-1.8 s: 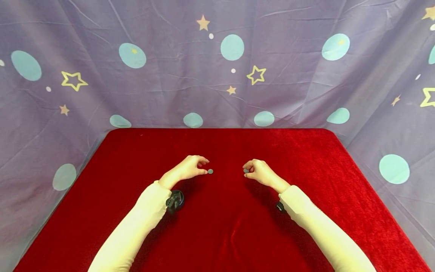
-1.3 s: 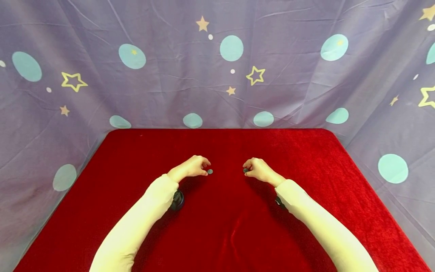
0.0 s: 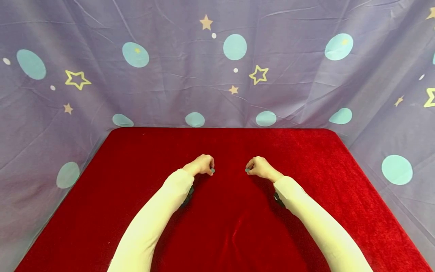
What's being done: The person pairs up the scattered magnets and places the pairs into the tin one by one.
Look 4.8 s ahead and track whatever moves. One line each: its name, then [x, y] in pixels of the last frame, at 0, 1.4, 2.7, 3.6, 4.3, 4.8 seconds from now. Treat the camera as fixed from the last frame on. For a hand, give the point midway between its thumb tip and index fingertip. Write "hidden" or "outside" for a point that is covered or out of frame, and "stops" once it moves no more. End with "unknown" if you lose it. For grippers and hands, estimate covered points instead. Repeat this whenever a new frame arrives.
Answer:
small gray disc magnet: [213, 171] [221, 173] [230, 175] stops
small gray disc magnet: [247, 171] [243, 172] [236, 174] stops
left hand: [208, 171] [217, 174] [225, 177] [226, 174] [211, 167] [190, 170]
right hand: [242, 170] [238, 173] [231, 175] [230, 176] [228, 175] [226, 176]

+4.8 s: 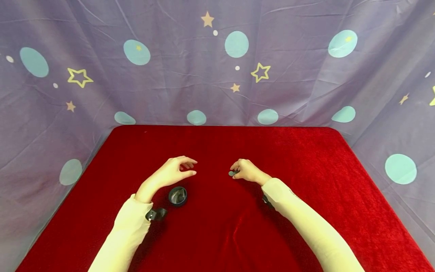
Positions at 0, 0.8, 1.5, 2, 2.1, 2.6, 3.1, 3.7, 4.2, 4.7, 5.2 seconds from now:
small gray disc magnet: [231, 174] [231, 174] [231, 175] [231, 175] [231, 174] [226, 175] [215, 180] [200, 185] [190, 189] [183, 192] [177, 194]
small gray disc magnet: [236, 172] [235, 172] [234, 172] [235, 172] [235, 171] [231, 173] [220, 177] [205, 183] [195, 187] [188, 189] [183, 191]
left hand: [191, 169] [174, 184] [171, 194] stops
right hand: [227, 174] [226, 175] [225, 176] [226, 176] [226, 176] [222, 176] [211, 180] [195, 186] [186, 191] [178, 194] [173, 195]

